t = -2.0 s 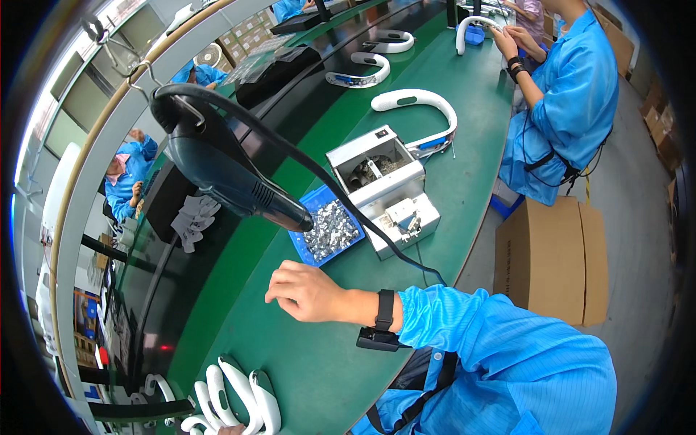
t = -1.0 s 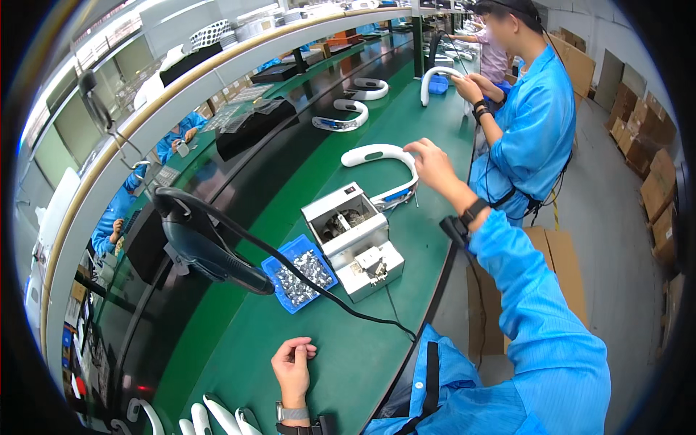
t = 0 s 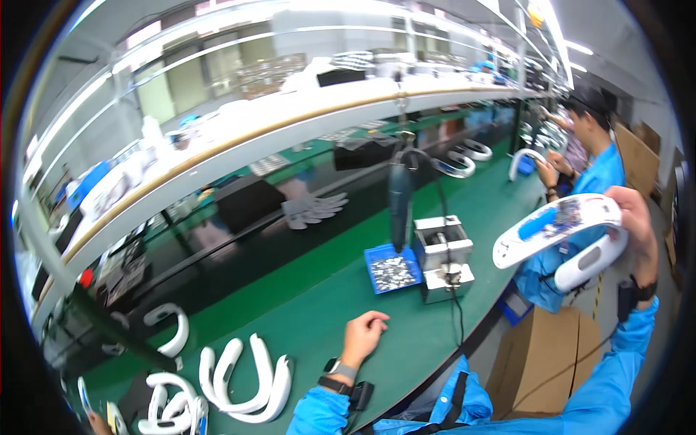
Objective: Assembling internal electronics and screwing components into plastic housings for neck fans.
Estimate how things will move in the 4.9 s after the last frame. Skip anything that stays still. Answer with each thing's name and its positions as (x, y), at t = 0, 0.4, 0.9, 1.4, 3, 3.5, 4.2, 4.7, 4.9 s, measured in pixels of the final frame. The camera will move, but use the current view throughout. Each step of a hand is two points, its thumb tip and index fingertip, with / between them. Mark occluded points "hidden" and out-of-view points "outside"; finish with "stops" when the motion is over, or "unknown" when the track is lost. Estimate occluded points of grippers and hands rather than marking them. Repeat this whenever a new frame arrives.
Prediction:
white neck fan housing with exposed electronics: (593, 223) outside (177, 128) (180, 147) hidden hidden hidden hidden hidden
white neck fan housing with exposed electronics: hidden (150, 340) (150, 340) (150, 340) (150, 340) (254, 267) (319, 331) (304, 330) (312, 326)
left hand: (377, 320)/(386, 318) (380, 319)/(388, 315) (382, 319)/(390, 316) (381, 322)/(389, 318) (256, 274)/(247, 274) (245, 279)/(242, 279) (297, 337)/(310, 328) (305, 334)/(324, 335) (315, 335)/(332, 334)
right hand: (620, 213)/(603, 210) outside (200, 130)/(193, 107) (192, 154)/(189, 133) (382, 274)/(383, 273) (371, 270)/(375, 257) (359, 339)/(346, 336) (351, 372)/(343, 360) (373, 289)/(371, 290)

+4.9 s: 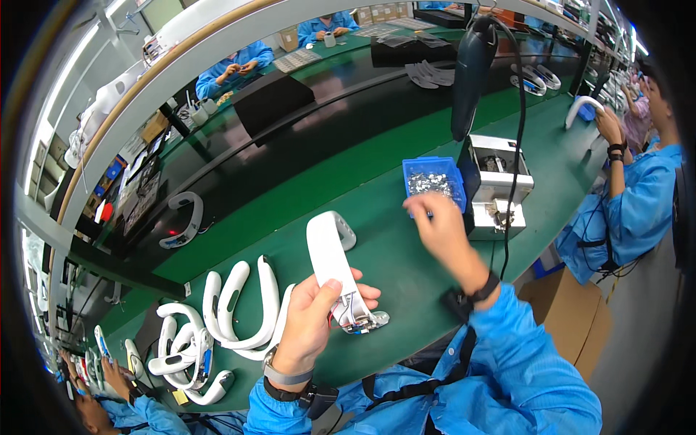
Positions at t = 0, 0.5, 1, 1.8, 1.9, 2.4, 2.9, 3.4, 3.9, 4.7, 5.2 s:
white neck fan housing with exposed electronics: (332, 264) (360, 254) (366, 256) (371, 252) (374, 253) (357, 257) (338, 247) (370, 229) (382, 231) (388, 234) (406, 264)
dark corded electric screwdriver: (471, 78) (471, 78) (471, 78) (471, 78) (471, 78) (471, 78) (529, 135) (545, 189) (540, 181) (487, 129) (457, 132)
small silver metal clip: hidden (429, 192) (423, 268) (389, 281) (391, 277) hidden hidden hidden hidden hidden hidden
left hand: (334, 275)/(357, 272) (363, 271)/(385, 260) (379, 286)/(388, 260) (376, 276)/(392, 256) (377, 276)/(392, 261) (367, 274)/(384, 272) (362, 264)/(376, 264) (397, 238)/(408, 238) (397, 239)/(412, 239) (399, 243)/(414, 241) (402, 241)/(420, 235)
right hand: (415, 214)/(412, 214) (431, 194)/(432, 191) (416, 268)/(420, 262) (402, 285)/(399, 278) (405, 295)/(394, 292) (475, 180)/(472, 134) (530, 125)/(517, 110) (533, 172)/(550, 154) (529, 169)/(537, 152) (507, 106)/(397, 117) (521, 118)/(395, 122)

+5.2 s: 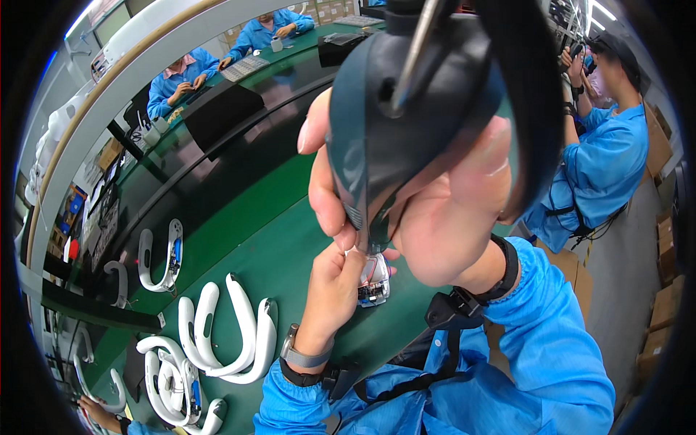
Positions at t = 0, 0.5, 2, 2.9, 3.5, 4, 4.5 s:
white neck fan housing with exposed electronics: (368, 266) (368, 274) (346, 224) (368, 223) (358, 222) (350, 226) (349, 221)
dark corded electric screwdriver: (402, 125) (387, 129) (524, 158) (538, 121) (451, 150) (405, 217) (407, 161)
left hand: (359, 245)/(377, 236) (357, 242)/(373, 238) (382, 267)/(373, 236) (401, 264)/(396, 230) (392, 268)/(388, 246) (386, 277)/(383, 252) (391, 272)/(385, 249)
right hand: (472, 98)/(326, 123) (511, 152)/(301, 144) (557, 165)/(500, 137) (616, 107)/(517, 59) (586, 131)/(400, 100) (569, 193)/(362, 161) (541, 138)/(349, 134)

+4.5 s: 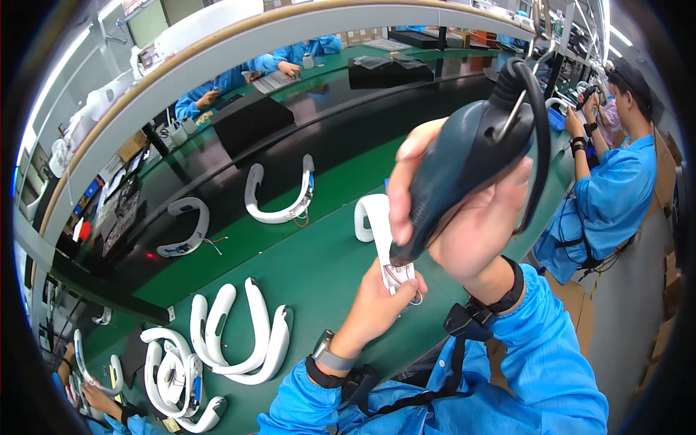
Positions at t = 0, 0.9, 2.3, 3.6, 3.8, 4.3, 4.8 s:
white neck fan housing with exposed electronics: (381, 231) (323, 328) (256, 334) (293, 310) (295, 310) (297, 310) (301, 310)
dark corded electric screwdriver: (457, 169) (455, 107) stops
left hand: (416, 280)/(412, 260) (298, 357)/(302, 338) (233, 307)/(223, 294) (272, 320)/(272, 312) (273, 320)/(269, 309) (272, 290)/(260, 289) (283, 284)/(292, 272)
right hand: (555, 156)/(407, 145) (350, 306)/(351, 290) (288, 338)/(297, 311) (308, 318)/(313, 299) (308, 320)/(313, 300) (306, 323)/(315, 300) (312, 328)/(319, 300)

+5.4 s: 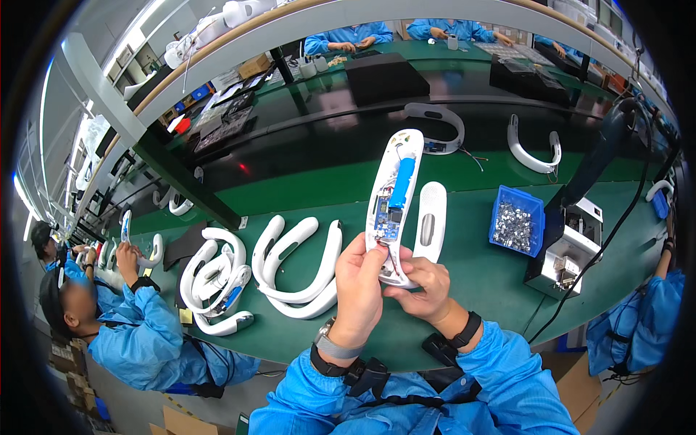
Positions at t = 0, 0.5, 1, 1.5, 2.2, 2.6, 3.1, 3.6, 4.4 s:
white neck fan housing with exposed electronics: (396, 270) (394, 268) (390, 266) (379, 173) (394, 155) stops
white neck fan housing with loose wires: (459, 128) (459, 128) (459, 128) (459, 128) (459, 128) (482, 94) outside (435, 217) (436, 244)
left hand: (378, 240)/(392, 237) (378, 241)/(393, 239) (376, 241)/(391, 233) (393, 272)/(398, 262) (444, 306)/(451, 303) (447, 306)/(450, 304) (440, 296)/(448, 293) (429, 210)/(449, 209) (439, 241)/(450, 233)
right hand: (382, 294)/(402, 271) (381, 293)/(402, 270) (380, 292)/(400, 268) (375, 186)/(383, 174) (505, 121)/(511, 121) (519, 136)/(528, 140) (490, 77)/(493, 75) (473, 231)/(457, 200) (515, 224)/(515, 223)

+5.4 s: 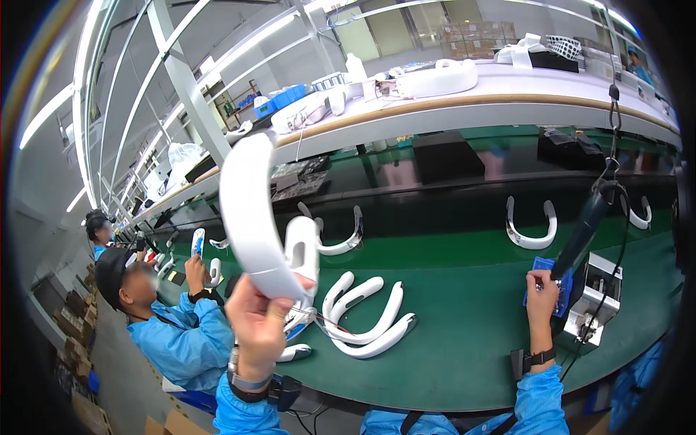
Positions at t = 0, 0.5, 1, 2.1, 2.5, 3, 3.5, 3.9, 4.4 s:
white neck fan housing with loose wires: (266, 256) (404, 139) (455, 89) (435, 85) stops
white neck fan housing with exposed electronics: (339, 248) (339, 248) (339, 248) (339, 248) (339, 248) (339, 248) (419, 241) (451, 285) (470, 311)
left hand: (294, 292)/(282, 260) (341, 156)/(377, 130) (422, 97)/(442, 79) (402, 94)/(410, 78) (400, 94)/(406, 77) (427, 221)/(428, 212) (424, 244)/(426, 236) (438, 267)/(451, 265) (458, 293)/(467, 270)
right hand: (532, 277)/(534, 277) (530, 278)/(532, 278) (526, 278)/(528, 278) (524, 279)/(526, 280) (530, 277)/(532, 277) (538, 274)/(536, 270) (530, 277)/(532, 276) (495, 301)/(497, 298) (464, 352)/(467, 348)

